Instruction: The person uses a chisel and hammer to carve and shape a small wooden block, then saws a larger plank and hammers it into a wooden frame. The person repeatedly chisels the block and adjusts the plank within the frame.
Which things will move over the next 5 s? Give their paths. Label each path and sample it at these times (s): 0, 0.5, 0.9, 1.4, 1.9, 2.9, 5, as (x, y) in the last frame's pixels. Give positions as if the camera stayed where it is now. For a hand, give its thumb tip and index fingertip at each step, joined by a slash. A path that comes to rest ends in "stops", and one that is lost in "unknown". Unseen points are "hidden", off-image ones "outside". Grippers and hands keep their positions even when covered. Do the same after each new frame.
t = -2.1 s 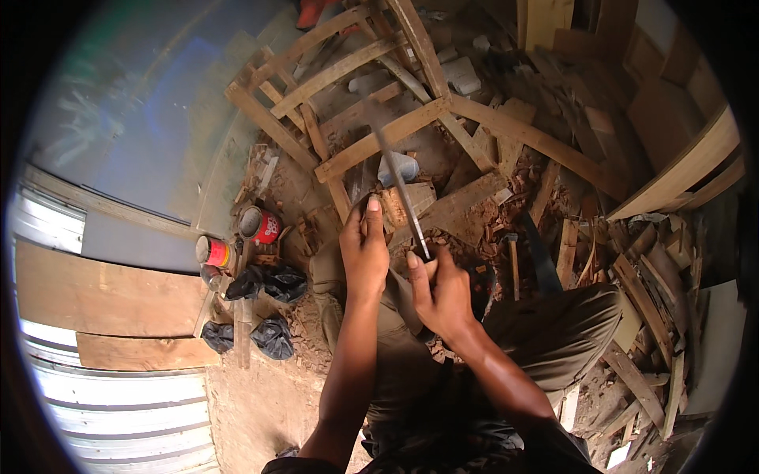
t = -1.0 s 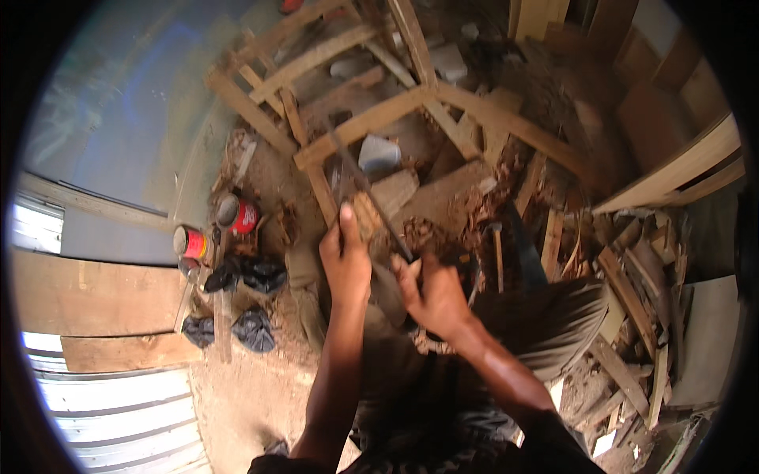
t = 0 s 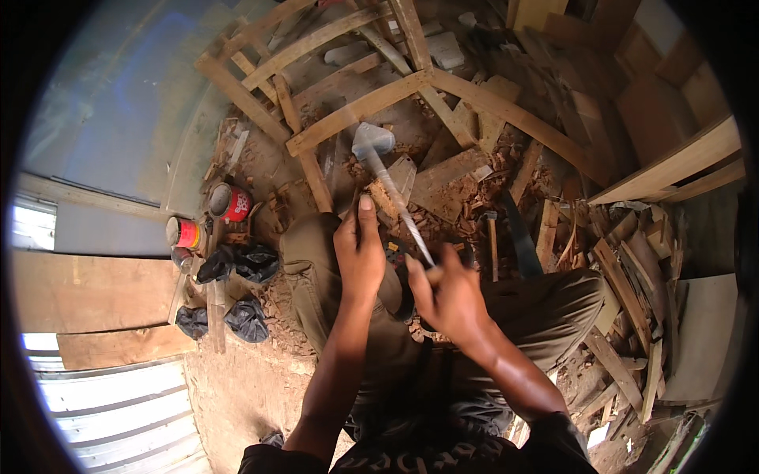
long knife with wooden handle: (403, 213) (402, 224) (449, 192) (418, 221) (368, 235) (379, 210) (373, 154)
short weathered wooden plank: (393, 190) (395, 195) (380, 193) (354, 196) (362, 198) (378, 181) (378, 144)
left hand: (362, 203)/(380, 214) (365, 202)/(380, 208) (347, 200)/(364, 203) (301, 208)/(320, 196) (313, 215)/(336, 214) (333, 194)/(359, 203) (345, 141)/(332, 127)
right hand: (415, 269)/(432, 257) (419, 262)/(437, 257) (441, 235)/(443, 257) (421, 270)/(427, 284) (376, 267)/(387, 260) (384, 243)/(400, 238) (380, 193)/(394, 209)

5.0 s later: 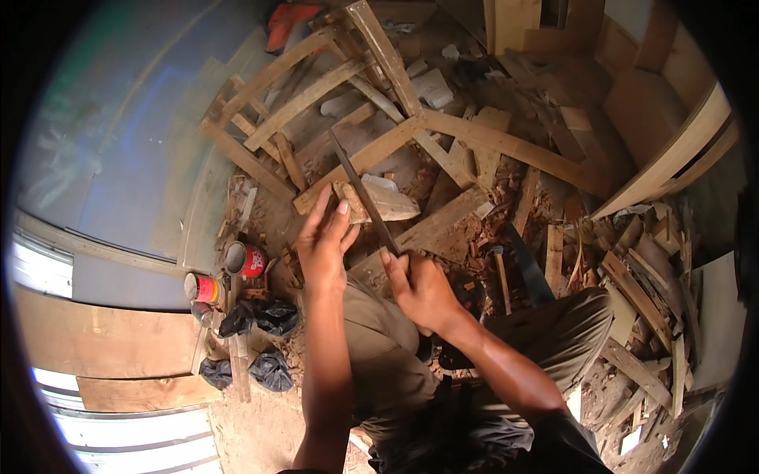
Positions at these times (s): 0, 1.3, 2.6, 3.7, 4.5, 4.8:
long knife with wooden handle: (372, 213) (428, 163) (391, 229) (390, 242) (347, 257) (363, 248)
short weathered wooden plank: (377, 201) (387, 199) (391, 213) (364, 219) (353, 232) (342, 238)
left hand: (346, 203)/(333, 188) (361, 201)/(345, 186) (365, 218)/(350, 201) (338, 235)/(313, 213) (309, 246)/(313, 234) (304, 246)/(314, 238)
right hand: (382, 250)/(398, 262) (403, 243)/(415, 255) (403, 265)/(419, 274) (400, 271)/(402, 300) (356, 287)/(361, 315) (376, 269)/(368, 301)

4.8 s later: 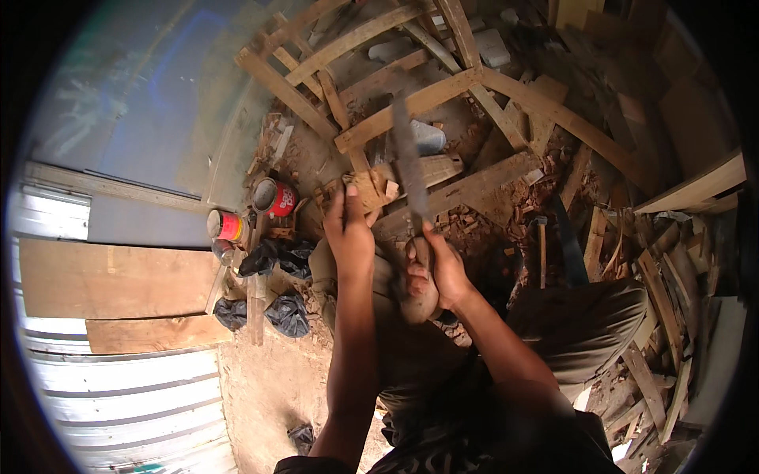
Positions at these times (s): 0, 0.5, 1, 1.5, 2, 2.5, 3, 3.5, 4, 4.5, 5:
long knife with wooden handle: (414, 196) (403, 211) (409, 209) (408, 207) (404, 203) (411, 200) (411, 209) (414, 241) (412, 226) (448, 211) (444, 210)
short weathered wooden plank: (391, 182) (399, 180) (407, 179) (407, 179) (405, 179) (414, 182) (409, 185) (408, 188) (411, 187) (406, 187) (417, 187)
left hand: (349, 186)/(359, 179) (343, 185)/(348, 175) (347, 184)/(359, 177) (344, 170)/(378, 179) (341, 173)/(378, 181) (354, 181)/(388, 195) (338, 187)/(373, 200) (340, 185)/(373, 192) (348, 191)/(383, 203) (344, 180)/(370, 181) (362, 177)/(380, 173)
right hand: (425, 221)/(412, 255) (411, 253)/(412, 266) (420, 257)/(424, 248) (423, 248)/(432, 252) (413, 237)/(423, 246) (417, 227)/(424, 235) (418, 239)/(418, 250) (431, 277)/(436, 276) (420, 256)/(423, 259) (454, 262)/(461, 254) (458, 269)/(465, 233)

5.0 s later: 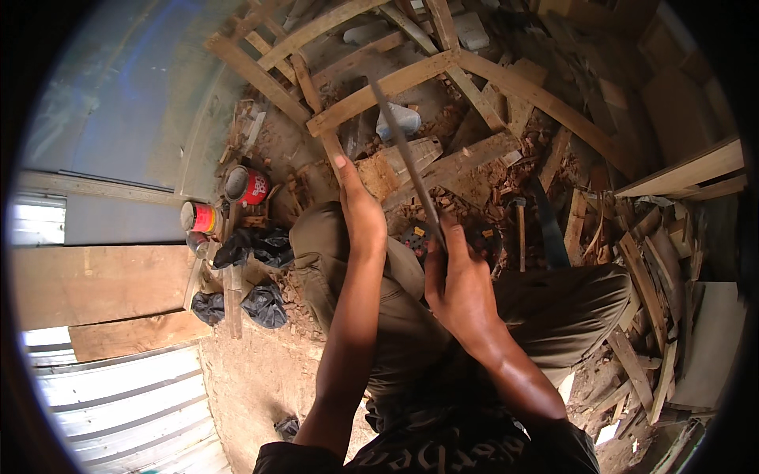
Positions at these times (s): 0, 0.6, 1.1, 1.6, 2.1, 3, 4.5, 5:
long knife with wooden handle: (420, 190) (392, 174) (408, 197) (417, 209) (407, 195) (421, 212) (499, 189) (499, 189)
short weathered wooden plank: (391, 167) (401, 166) (400, 166) (399, 169) (399, 171) (408, 180) (474, 100) (472, 99)
left hand: (334, 158)/(353, 154) (339, 165)/(370, 159) (331, 170)/(354, 164) (338, 167)/(369, 166) (334, 169)/(382, 175) (358, 168)/(395, 185) (331, 111)/(350, 121) (391, 134)/(382, 151)
right hand: (436, 252)/(443, 213) (424, 253)/(422, 192) (425, 231)/(422, 201) (440, 240)/(434, 213) (421, 203)/(413, 181) (443, 217)/(429, 188) (495, 56)/(521, 54) (496, 57)/(528, 53)

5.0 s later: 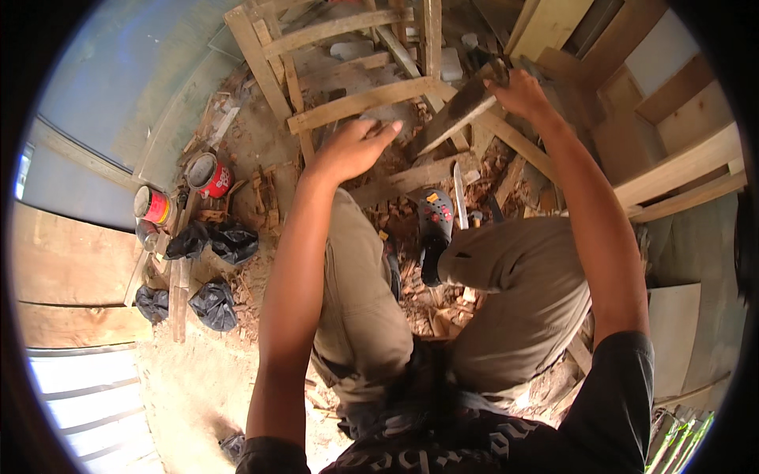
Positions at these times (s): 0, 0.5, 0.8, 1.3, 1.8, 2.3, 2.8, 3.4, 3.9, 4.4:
short weathered wooden plank: (455, 115) (454, 116) (455, 113) (449, 109) (432, 110) (434, 110) (432, 110) (459, 108) (398, 124) (389, 176)
left hand: (396, 126)/(377, 144) (402, 138)/(381, 149) (385, 137)/(365, 154) (375, 131)/(361, 152) (371, 132)/(356, 152) (367, 132)/(356, 151) (369, 132)/(355, 153) (312, 115)/(322, 127) (276, 163)/(289, 172) (302, 194)/(294, 198)
right hand: (484, 84)/(508, 84) (480, 91)/(504, 86) (484, 88)/(506, 79) (474, 71)/(493, 73) (444, 72)/(466, 61) (451, 73)/(470, 68) (450, 72)/(471, 57) (504, 53)/(525, 67) (511, 93)/(511, 98) (493, 140)/(500, 143)

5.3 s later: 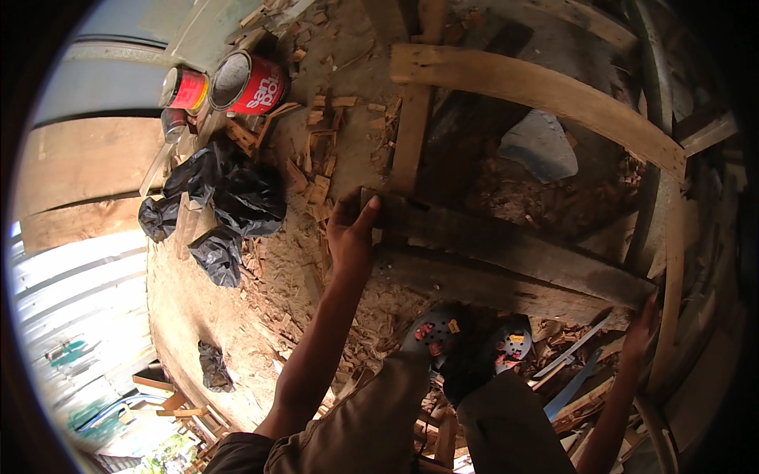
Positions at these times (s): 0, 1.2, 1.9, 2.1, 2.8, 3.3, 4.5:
short weathered wooden plank: (516, 249) (534, 253) (540, 256) (541, 256) (545, 248) (541, 242) (528, 235)
left hand: (375, 201)/(363, 188) (337, 201)/(341, 192) (334, 193)/(339, 184) (334, 192)/(337, 181) (334, 191)/(332, 179) (336, 191)/(331, 179) (345, 202)/(347, 191)
right hand: (649, 304)/(649, 295) (644, 285)/(641, 276) (644, 285)/(639, 279) (643, 287)/(639, 283) (642, 279)/(643, 273) (645, 271)/(644, 267) (637, 285)/(639, 271)

